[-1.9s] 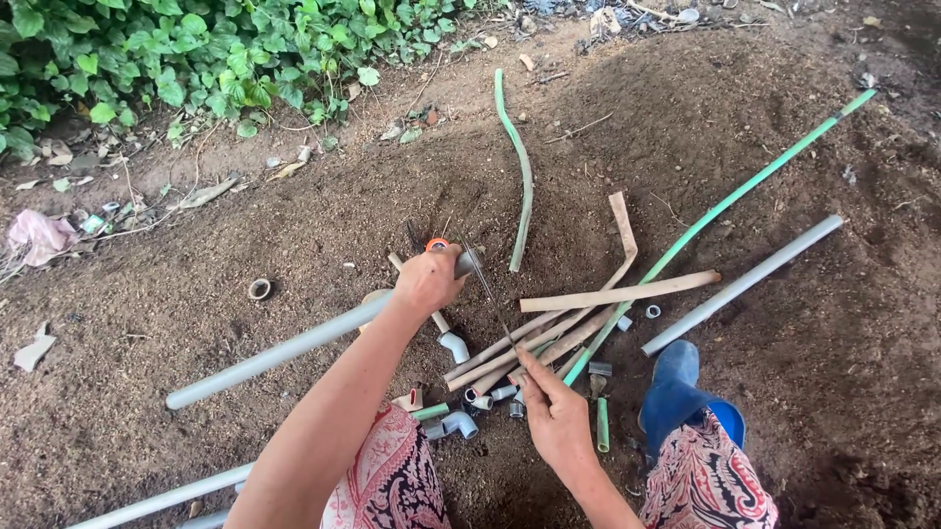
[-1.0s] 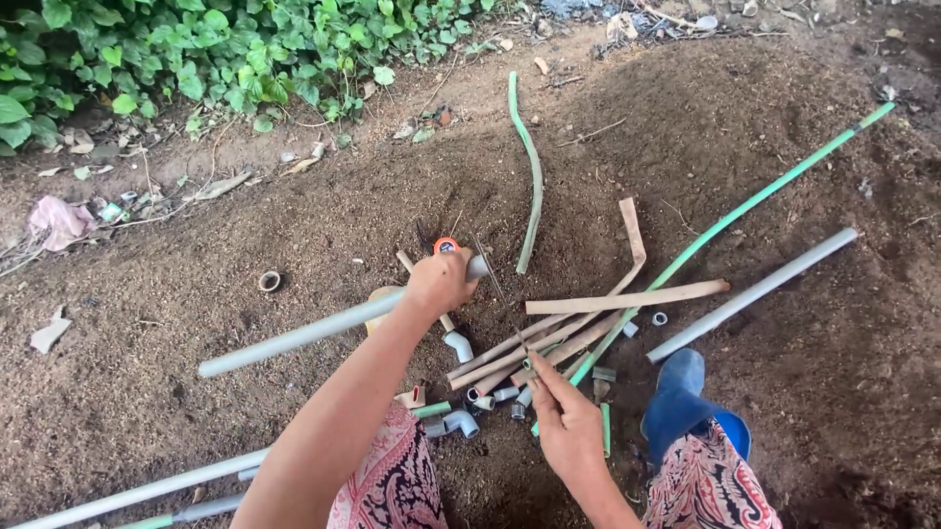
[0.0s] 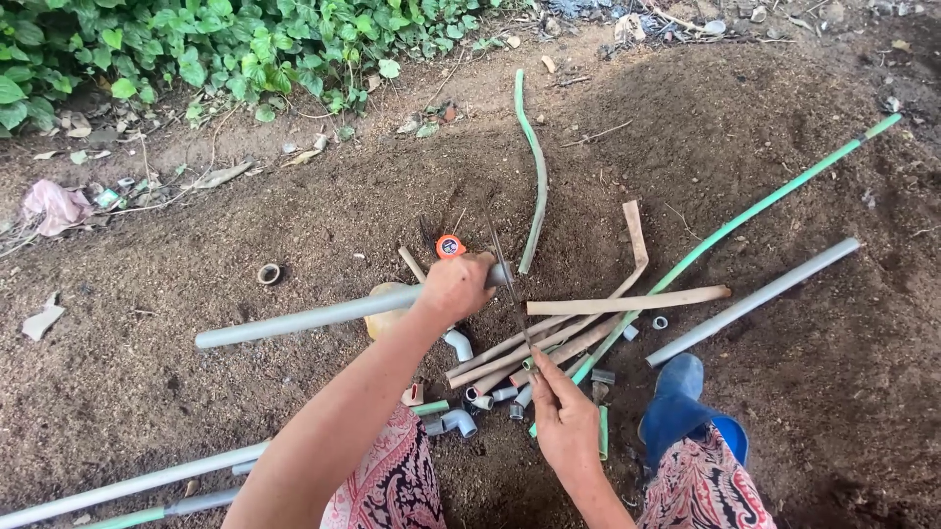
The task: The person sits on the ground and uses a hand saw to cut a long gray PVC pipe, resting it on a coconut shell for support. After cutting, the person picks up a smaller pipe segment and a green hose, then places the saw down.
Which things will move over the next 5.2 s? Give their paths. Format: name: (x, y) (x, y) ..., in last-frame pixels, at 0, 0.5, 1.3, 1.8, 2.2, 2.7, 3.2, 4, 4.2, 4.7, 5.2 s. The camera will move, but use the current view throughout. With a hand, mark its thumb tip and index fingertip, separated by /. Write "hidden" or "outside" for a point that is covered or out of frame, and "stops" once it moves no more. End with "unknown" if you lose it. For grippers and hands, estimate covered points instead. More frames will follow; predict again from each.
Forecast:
long gray PVC pipe: (353, 309) (346, 324) (338, 311) (343, 322) (349, 308) (344, 310) (339, 327) (336, 315) (334, 316) (336, 324) (323, 312)
hand saw: (516, 301) (511, 295) (508, 292) (510, 299) (514, 304) (509, 309) (509, 304) (503, 312) (503, 312) (507, 304) (498, 306)
left hand: (485, 282)/(479, 269) (479, 275)/(472, 263) (477, 279)/(470, 269) (475, 264)/(458, 264) (477, 264)/(462, 264) (481, 265)/(464, 266) (479, 267)/(458, 267) (474, 264)/(453, 267) (475, 269)/(458, 267) (479, 266)/(458, 262) (474, 269)/(452, 270)

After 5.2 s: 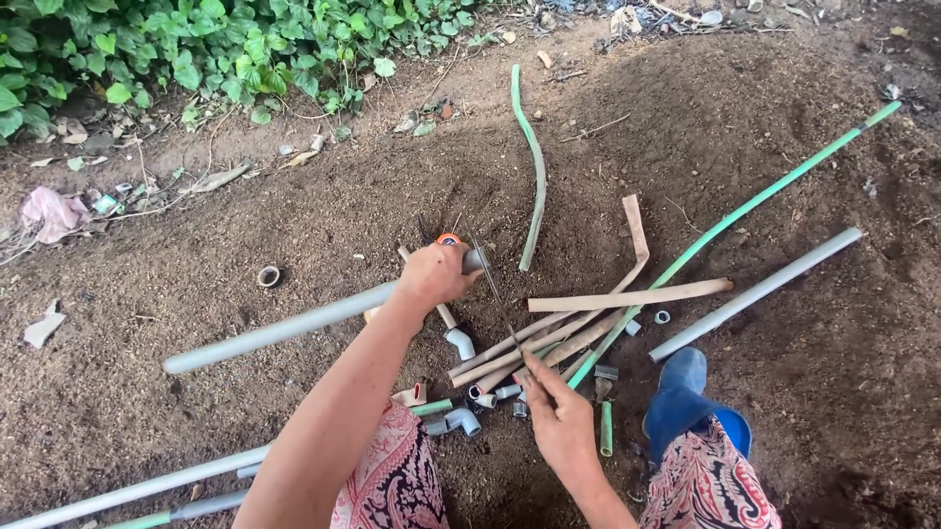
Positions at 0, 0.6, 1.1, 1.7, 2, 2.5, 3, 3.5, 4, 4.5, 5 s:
long gray PVC pipe: (326, 314) (334, 327) (312, 322) (445, 260) (345, 326) (336, 324) (334, 323) (331, 324) (320, 322) (321, 321) (335, 324)
hand saw: (501, 306) (499, 299) (491, 309) (540, 293) (508, 309) (504, 316) (504, 315) (508, 306) (501, 307) (506, 308) (511, 302)
right hand: (526, 389)/(525, 350) (519, 386)/(521, 348) (519, 392)/(519, 355) (545, 383)/(553, 345) (534, 388)/(537, 355) (531, 394)/(532, 364) (530, 393)/(532, 361) (529, 385)/(531, 349) stops

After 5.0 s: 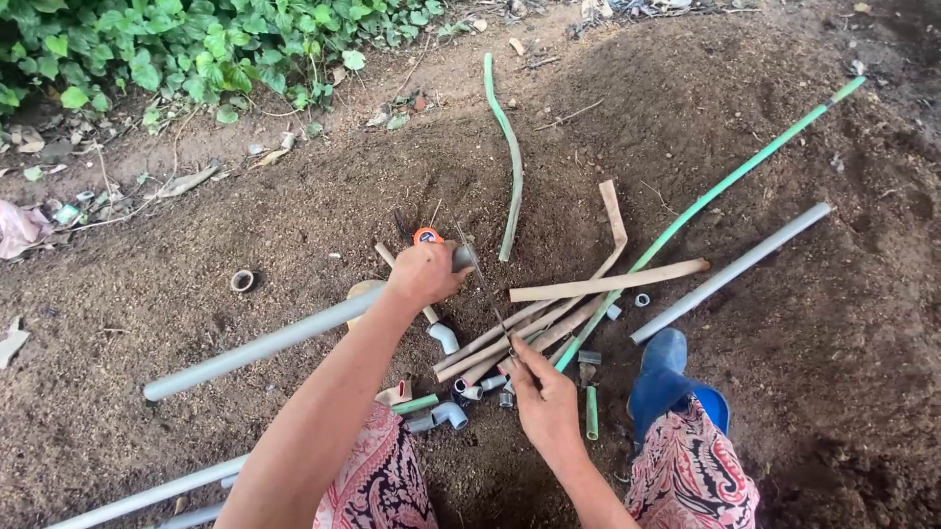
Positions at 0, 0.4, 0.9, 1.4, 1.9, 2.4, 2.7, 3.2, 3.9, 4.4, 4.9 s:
long gray PVC pipe: (312, 325) (307, 322) (298, 326) (301, 319) (299, 317) (302, 332) (290, 332) (305, 320) (318, 318) (320, 325) (307, 325)
hand saw: (488, 292) (487, 299) (483, 303) (483, 294) (486, 298) (484, 297) (477, 300) (525, 288) (493, 298) (500, 285) (493, 292)
left hand: (463, 268)/(442, 265) (461, 263)/(439, 265) (449, 267)/(433, 264) (459, 265)/(436, 265) (459, 264)/(438, 263) (450, 260)/(425, 261) (443, 263)/(419, 259) (457, 263)/(430, 264) (466, 267)/(448, 269) (481, 279)/(463, 274) (466, 268)/(447, 263)
right hand: (510, 373)/(512, 339) (509, 376)/(511, 342) (506, 380)/(505, 344) (507, 374)/(509, 340) (508, 375)/(510, 339) (505, 376)/(507, 342) (502, 384)/(504, 348) (538, 372)/(540, 336) (521, 381)/(522, 346) (516, 368)/(520, 330) (515, 374)/(518, 335)

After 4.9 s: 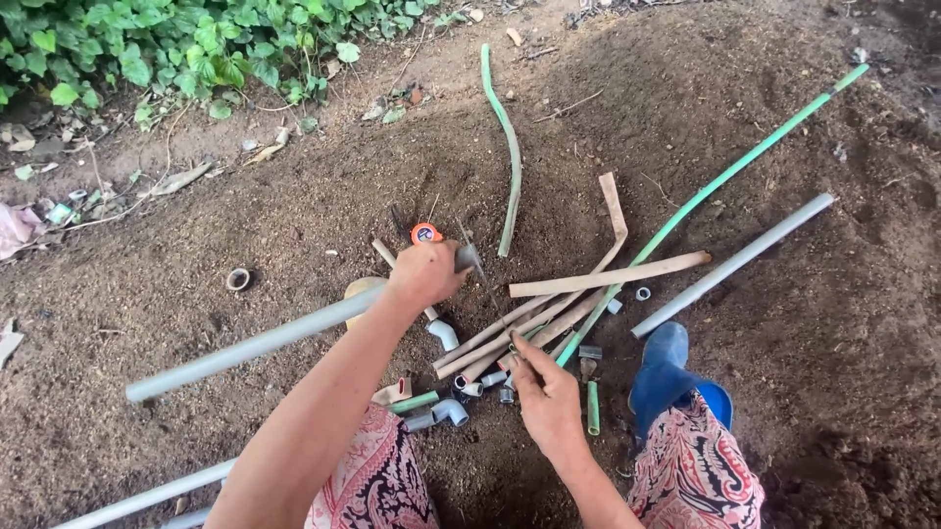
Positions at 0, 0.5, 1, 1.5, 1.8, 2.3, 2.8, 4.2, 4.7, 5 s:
left hand: (462, 267)/(444, 263) (459, 269)/(439, 268) (453, 266)/(433, 267) (456, 262)/(433, 264) (454, 263)/(431, 262) (450, 262)/(428, 262) (461, 263)/(446, 260) (443, 267)/(428, 266) (436, 265)/(420, 263) (443, 269)/(424, 269)

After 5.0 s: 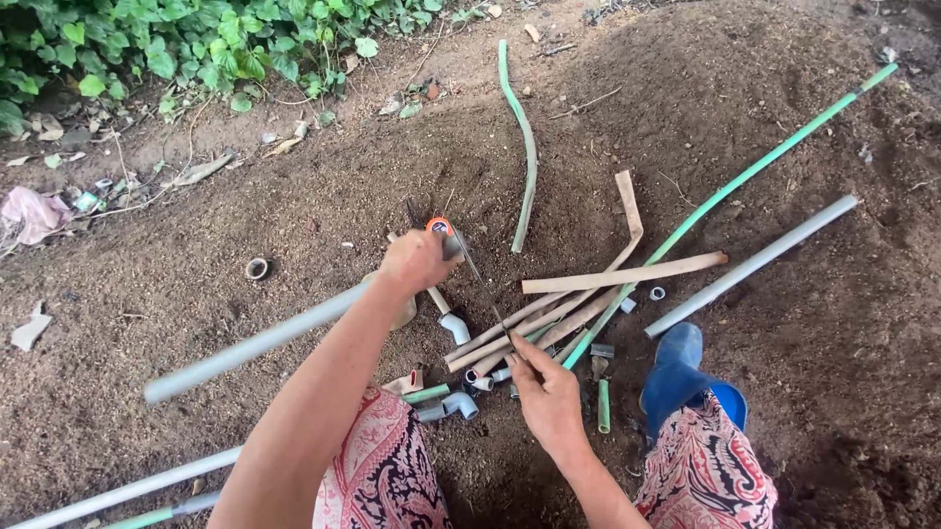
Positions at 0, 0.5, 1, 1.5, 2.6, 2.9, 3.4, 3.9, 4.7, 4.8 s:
hand saw: (485, 291) (489, 290) (501, 276) (489, 294) (493, 286) (494, 285) (496, 288) (494, 296) stops
left hand: (452, 259)/(433, 259) (461, 262)/(443, 256) (453, 258)/(431, 262) (456, 257)/(434, 256) (469, 262)/(453, 260) (468, 259)/(448, 259) (462, 251)/(440, 254) (456, 245)/(435, 252) stops

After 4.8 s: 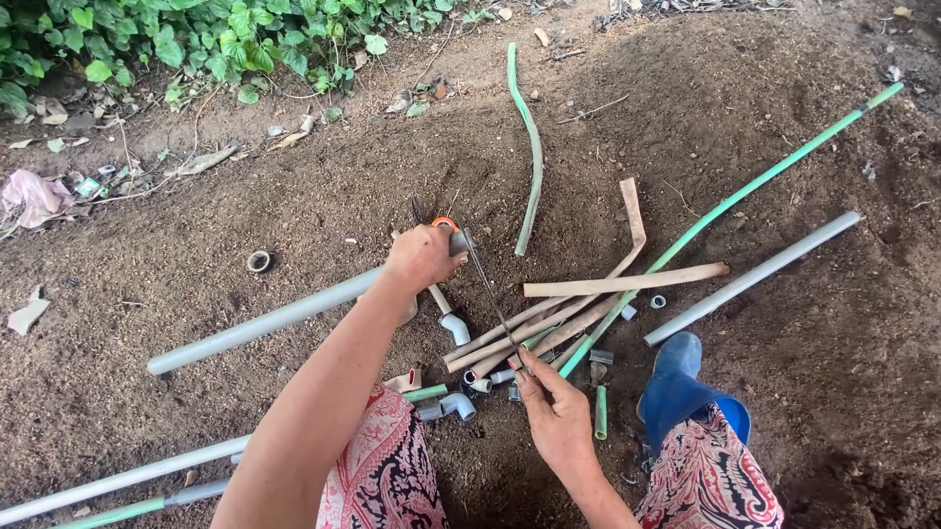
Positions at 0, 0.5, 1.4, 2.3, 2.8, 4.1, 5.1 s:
long gray PVC pipe: (309, 306) (317, 302) (311, 319) (310, 304) (316, 319) (300, 333) (392, 372)
hand saw: (494, 301) (499, 298) (496, 297) (500, 298) (499, 296) (811, 293) (716, 249)
left hand: (452, 256)/(438, 253) (468, 254)/(449, 254) (457, 257)/(440, 257) (471, 262)/(453, 259) (462, 259)/(445, 259) (434, 294)/(422, 280) (410, 288)/(401, 266)
right hand: (518, 382)/(520, 349) (517, 375)/(519, 339) (515, 380)/(514, 346) (515, 377)/(518, 340) (516, 377)/(519, 341) (808, 349)/(802, 327) (739, 317)/(731, 303)

